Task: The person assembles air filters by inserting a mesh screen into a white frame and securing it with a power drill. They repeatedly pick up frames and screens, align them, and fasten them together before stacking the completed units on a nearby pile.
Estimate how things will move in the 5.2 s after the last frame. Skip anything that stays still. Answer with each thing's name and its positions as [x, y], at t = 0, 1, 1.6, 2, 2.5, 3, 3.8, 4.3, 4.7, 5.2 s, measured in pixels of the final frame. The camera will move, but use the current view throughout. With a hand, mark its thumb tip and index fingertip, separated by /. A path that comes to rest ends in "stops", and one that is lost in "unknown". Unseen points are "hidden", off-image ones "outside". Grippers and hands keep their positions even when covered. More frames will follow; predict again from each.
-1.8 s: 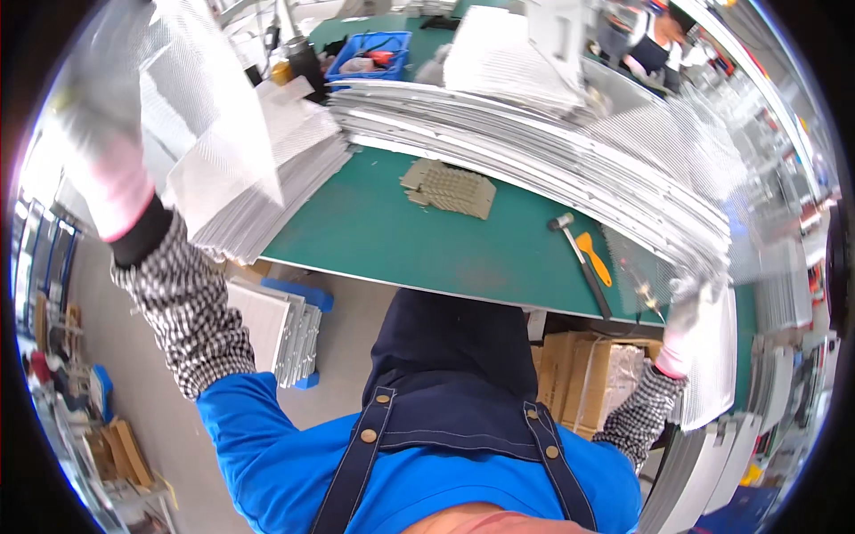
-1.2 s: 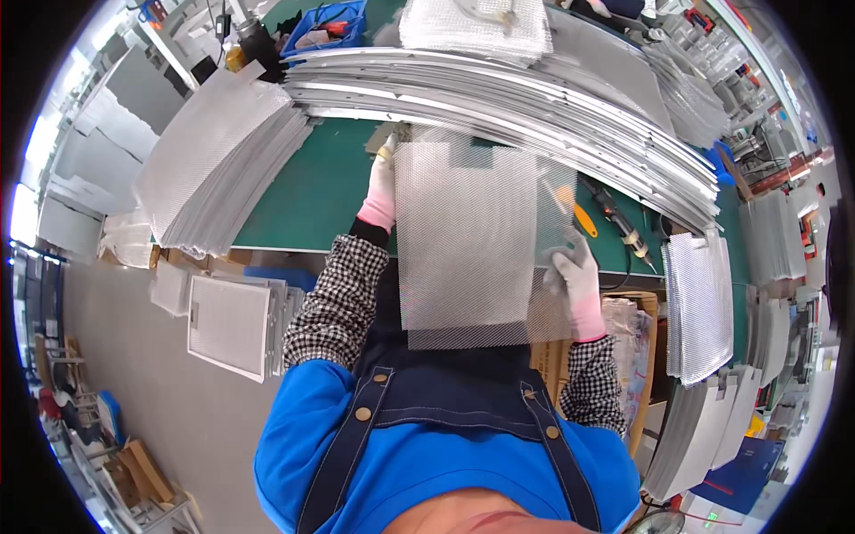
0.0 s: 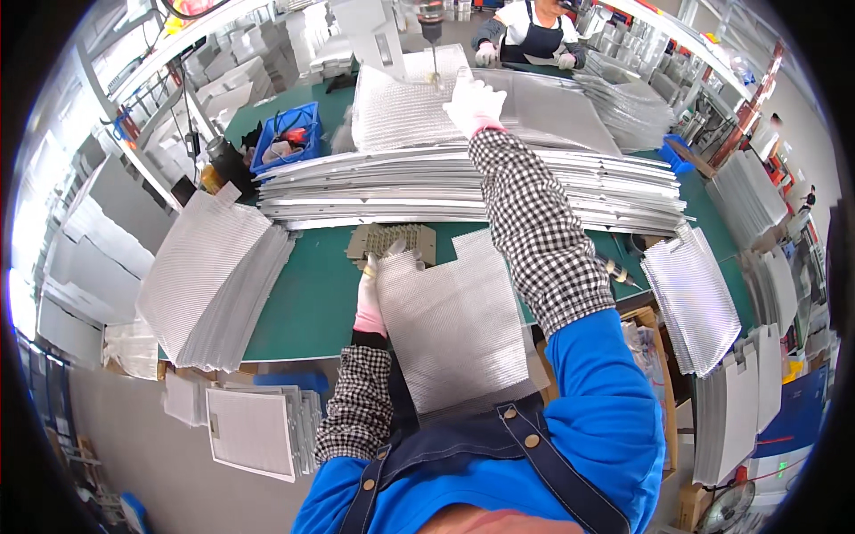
fine gray mesh sheet: [554, 109] [554, 109] [554, 109] [554, 109] [549, 106] [568, 110] [624, 122] [589, 118] [649, 121] [454, 329]
left hand: [369, 254]/[403, 244] [352, 251]/[410, 239] [345, 253]/[391, 239] [359, 253]/[401, 240] [358, 253]/[392, 239] [357, 253]/[405, 244] [355, 252]/[401, 243] [367, 248]/[415, 239] [358, 252]/[401, 243] [351, 260]/[394, 247]
right hand: [445, 104]/[467, 71] [521, 336]/[516, 314] [538, 304]/[536, 291] [593, 131]/[615, 128] [594, 127]/[603, 130] [606, 125]/[609, 129] [640, 126]/[641, 121] [617, 153]/[633, 145] [659, 124]/[660, 115] [520, 312]/[517, 294]

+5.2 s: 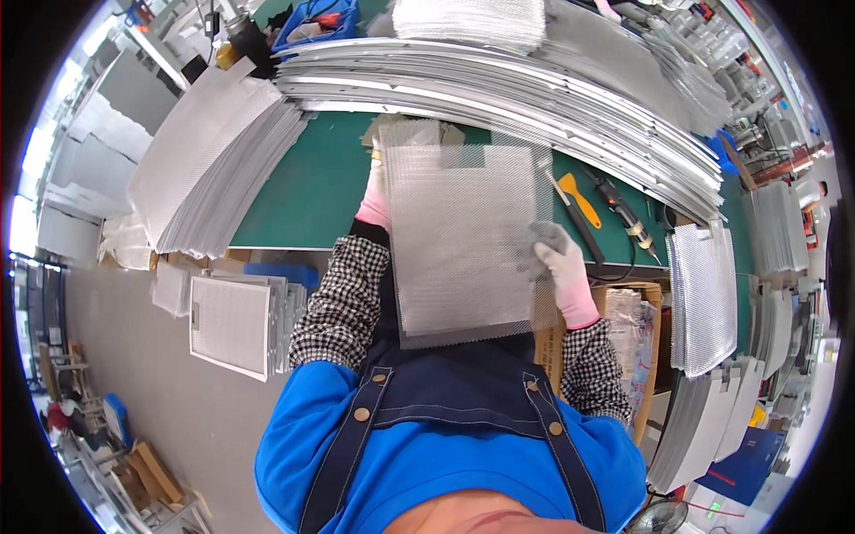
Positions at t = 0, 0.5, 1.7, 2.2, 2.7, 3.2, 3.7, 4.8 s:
stack of notched silver mesh sheets: [465, 240] [466, 245] [460, 244] [464, 249] [458, 234] [454, 213] [496, 277] [495, 279]
fine gray mesh sheet: [470, 236] [468, 259] hidden hidden hidden hidden hidden hidden
notched silver mesh sheet: [705, 296] [705, 296] [612, 253] [468, 249] hidden hidden hidden hidden
pile of gray-beige plastic parts: [414, 132] [414, 132] [414, 132] [414, 132] [414, 132] [414, 132] [414, 132] [501, 162]
left hand: [370, 144]/[420, 141] [376, 137]/[432, 138] [377, 147]/[414, 136] [378, 134]/[432, 132] [351, 135]/[411, 130] [332, 112]/[360, 105] [404, 269]/[481, 227] [379, 264]/[450, 234]
right hand: [537, 243]/[537, 224] [532, 262]/[531, 243] [680, 276]/[690, 264] [529, 240]/[524, 225] [533, 236]/[556, 207] [509, 269]/[508, 246] [542, 261]/[533, 241] [496, 179]/[489, 163]

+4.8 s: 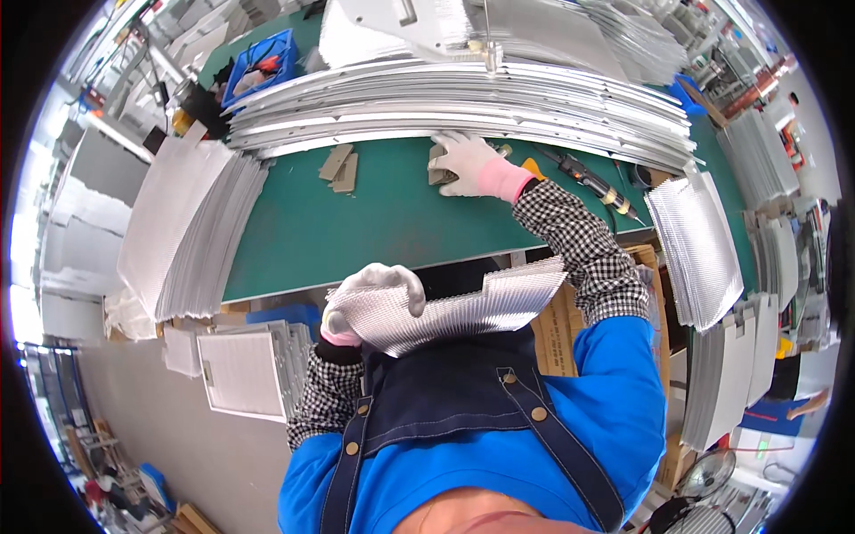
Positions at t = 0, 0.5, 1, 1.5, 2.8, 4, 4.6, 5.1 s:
stack of notched silver mesh sheets: [452, 312] [442, 318] [441, 309] [441, 309] [437, 280] [436, 272] [437, 279] [446, 272]
gray-beige plastic handle plate: hidden hidden hidden hidden [420, 173] [418, 186] [434, 200] [438, 196]
left hand: [326, 331]/[391, 277] [322, 333]/[389, 279] [322, 327]/[384, 271] [326, 302]/[388, 250] [331, 223]/[393, 189] [391, 196]/[391, 181] [427, 223]/[428, 206] [412, 214]/[413, 180]
right hand: [445, 183]/[435, 168] [460, 182]/[463, 140] [466, 146]/[489, 145] [463, 152]/[477, 149] [441, 172]/[431, 159] [452, 179]/[428, 154] [451, 192]/[451, 177] [473, 187]/[469, 178]

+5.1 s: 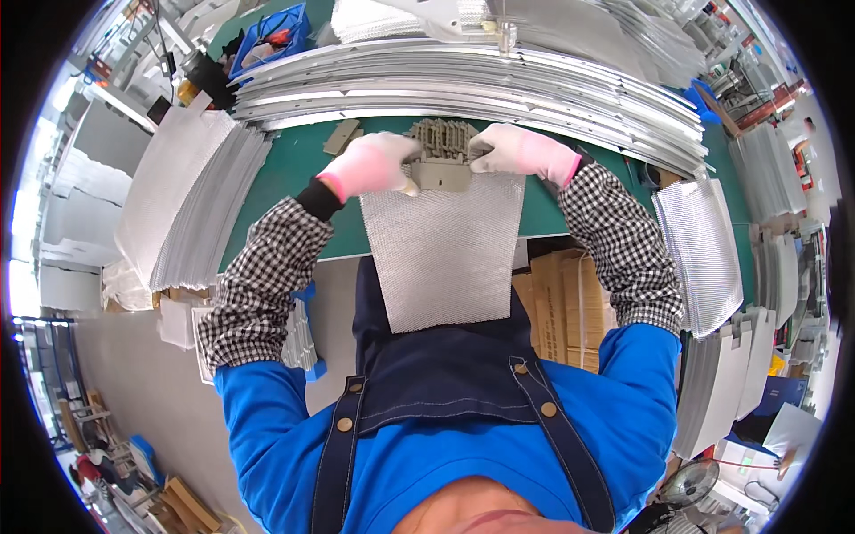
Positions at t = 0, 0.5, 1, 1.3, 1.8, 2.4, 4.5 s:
stack of notched silver mesh sheets: [445, 254] [443, 247] [444, 235] [446, 237] [447, 240] [460, 278] [446, 257]
gray-beige plastic handle plate: [441, 176] [426, 176] [420, 168] [421, 168] [417, 156] hidden [458, 190]
long white frame strip: hidden hidden [556, 92] [584, 94] [645, 170] [430, 190] [376, 200]
left hand: [413, 193]/[416, 160] [385, 179]/[387, 165] [355, 166]/[360, 156] [355, 166]/[359, 158] [346, 159]/[354, 148] [380, 220]/[377, 225] [386, 235]/[368, 224]
right hand: [476, 169]/[473, 161] [444, 173]/[419, 158] [550, 90]/[550, 90] [569, 92]/[564, 77] [648, 178]/[644, 165] [407, 210]/[415, 194] [539, 176]/[533, 166]

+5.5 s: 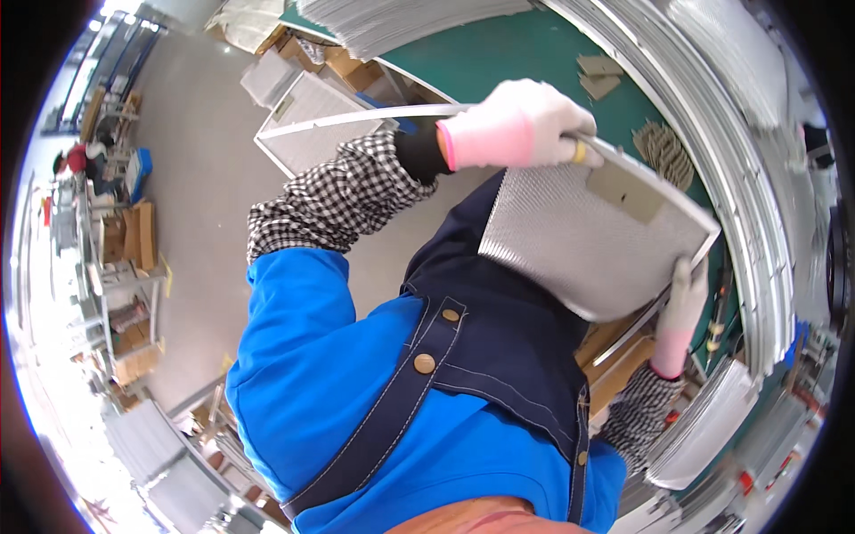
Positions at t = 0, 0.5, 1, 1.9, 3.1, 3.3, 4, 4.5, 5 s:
stack of notched silver mesh sheets: [588, 238] [593, 226] [596, 213] [685, 278] [642, 243] [661, 241] [661, 279] [644, 265] [634, 273]
gray-beige plastic handle plate: [624, 194] [613, 172] [617, 154] [753, 229] [717, 217] [745, 229] [667, 201] [642, 195] [617, 194]
long white frame strip: [631, 166] [627, 149] [632, 133] [765, 230] [728, 214] [756, 227] [663, 185] [630, 172] [606, 172]
white-framed mesh filter: [315, 125] [315, 125] [315, 125] [315, 125] [315, 125] [315, 125] [315, 125] [327, 162] [297, 200]
left hand: [591, 163]/[581, 137] [577, 146]/[567, 120] [572, 123]/[570, 103] [652, 179]/[640, 154] [537, 230]/[546, 202] [577, 209]/[573, 181] [595, 341]/[599, 319] [320, 196]/[317, 207] [272, 241]/[278, 246]
right hand: [683, 257]/[695, 241] [669, 238]/[676, 219] [646, 268]/[649, 257] [697, 325]/[696, 315] [669, 306]/[667, 289] [683, 298]/[675, 271] [722, 286]/[720, 266] [706, 270]/[699, 251] [696, 264]/[695, 243]

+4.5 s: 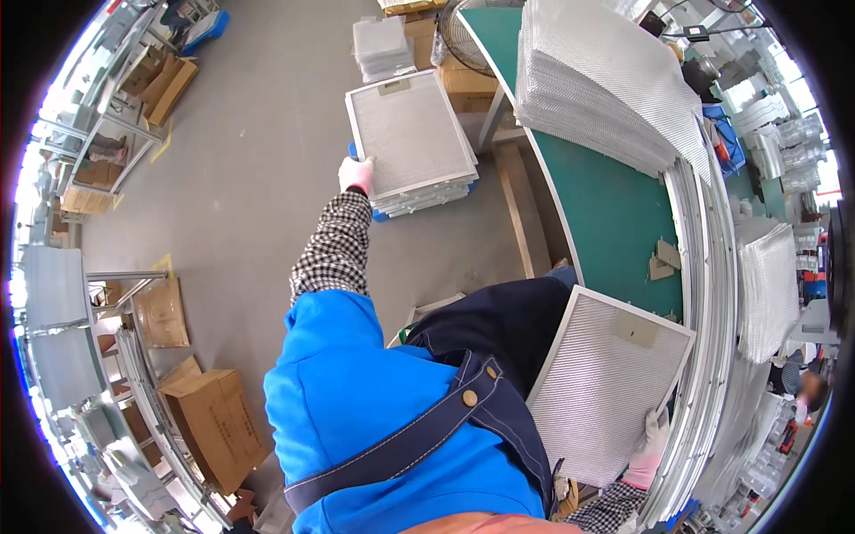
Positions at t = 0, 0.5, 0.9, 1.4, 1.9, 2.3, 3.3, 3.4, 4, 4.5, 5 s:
stack of notched silver mesh sheets: [608, 384] [600, 385] [596, 381] [599, 382] [596, 379] [591, 382] [582, 367] [585, 372] [583, 381] [565, 389] [591, 365]
gray-beige plastic handle plate: [635, 331] [620, 320] [617, 314] [618, 316] [616, 314] [615, 317] [598, 305] [594, 296] hidden hidden [622, 309]
long white frame strip: [636, 310] [622, 298] [617, 294] [619, 297] [616, 295] [617, 298] [600, 286] [603, 278] [567, 330] [598, 315] [634, 297]
white-framed mesh filter: [409, 133] [360, 143] [374, 133] [405, 134] [403, 133] [401, 131] outside [418, 19] outside outside outside
left hand: [371, 156]/[359, 163] [302, 160]/[301, 168] [317, 161]/[318, 168] [363, 174]/[349, 178] [360, 179]/[360, 185] [355, 165]/[352, 182] [275, 112]/[290, 107] [315, 86]/[336, 81] [670, 499]/[679, 500] outside [666, 346]/[672, 345]
right hand: [654, 411]/[653, 396] [653, 401]/[655, 387] [653, 397]/[648, 385] [654, 396]/[652, 387] [651, 394]/[644, 386] [644, 398]/[641, 389] [636, 389]/[638, 374] [635, 380]/[642, 366] [636, 411]/[648, 396] [631, 407]/[646, 389] [640, 360]/[649, 341]

